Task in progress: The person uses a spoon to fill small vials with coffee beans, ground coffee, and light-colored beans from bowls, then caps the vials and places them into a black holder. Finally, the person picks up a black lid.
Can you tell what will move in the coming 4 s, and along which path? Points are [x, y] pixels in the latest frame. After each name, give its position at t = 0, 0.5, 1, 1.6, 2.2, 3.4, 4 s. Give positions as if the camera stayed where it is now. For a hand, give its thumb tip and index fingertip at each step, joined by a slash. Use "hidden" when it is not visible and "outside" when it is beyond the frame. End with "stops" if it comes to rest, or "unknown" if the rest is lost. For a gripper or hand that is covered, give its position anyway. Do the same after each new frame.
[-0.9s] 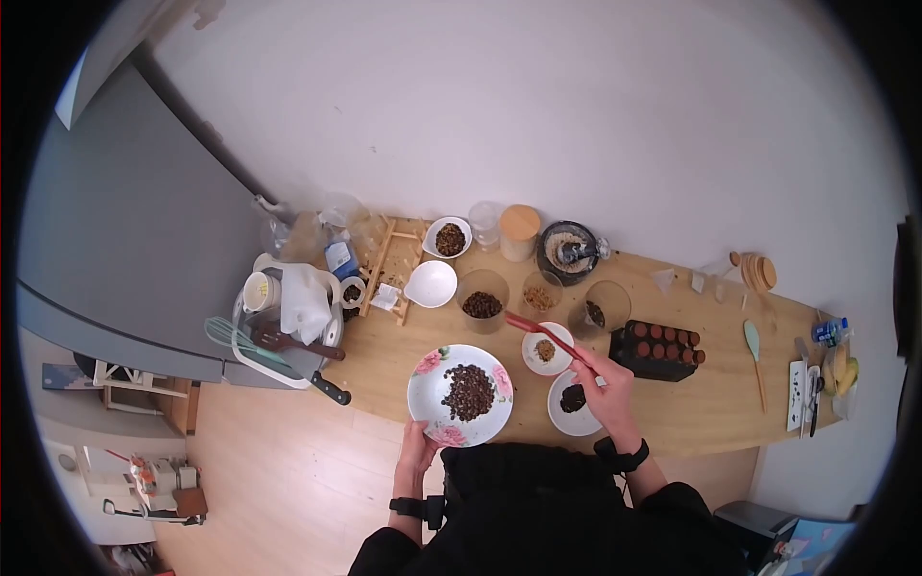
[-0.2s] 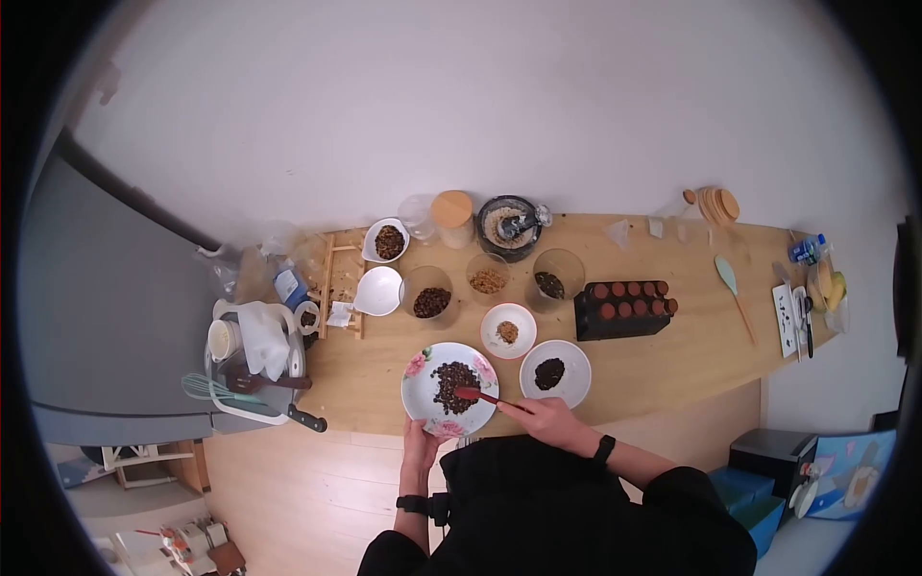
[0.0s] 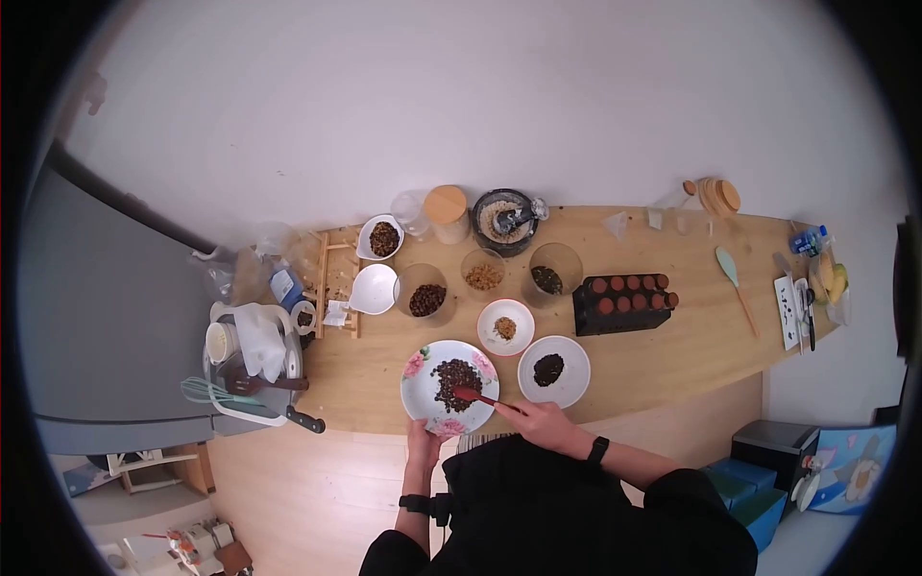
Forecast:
left hand: [427, 419]/[427, 400] [443, 427]/[441, 416] [426, 422]/[430, 413] [421, 413]/[390, 394] [453, 315]/[391, 275] stops
right hand: [516, 417]/[498, 406] [511, 428]/[497, 409] [513, 422]/[499, 402] [528, 416]/[511, 394] [549, 414]/[539, 382] [550, 360]/[545, 342] [549, 291]/[572, 233]

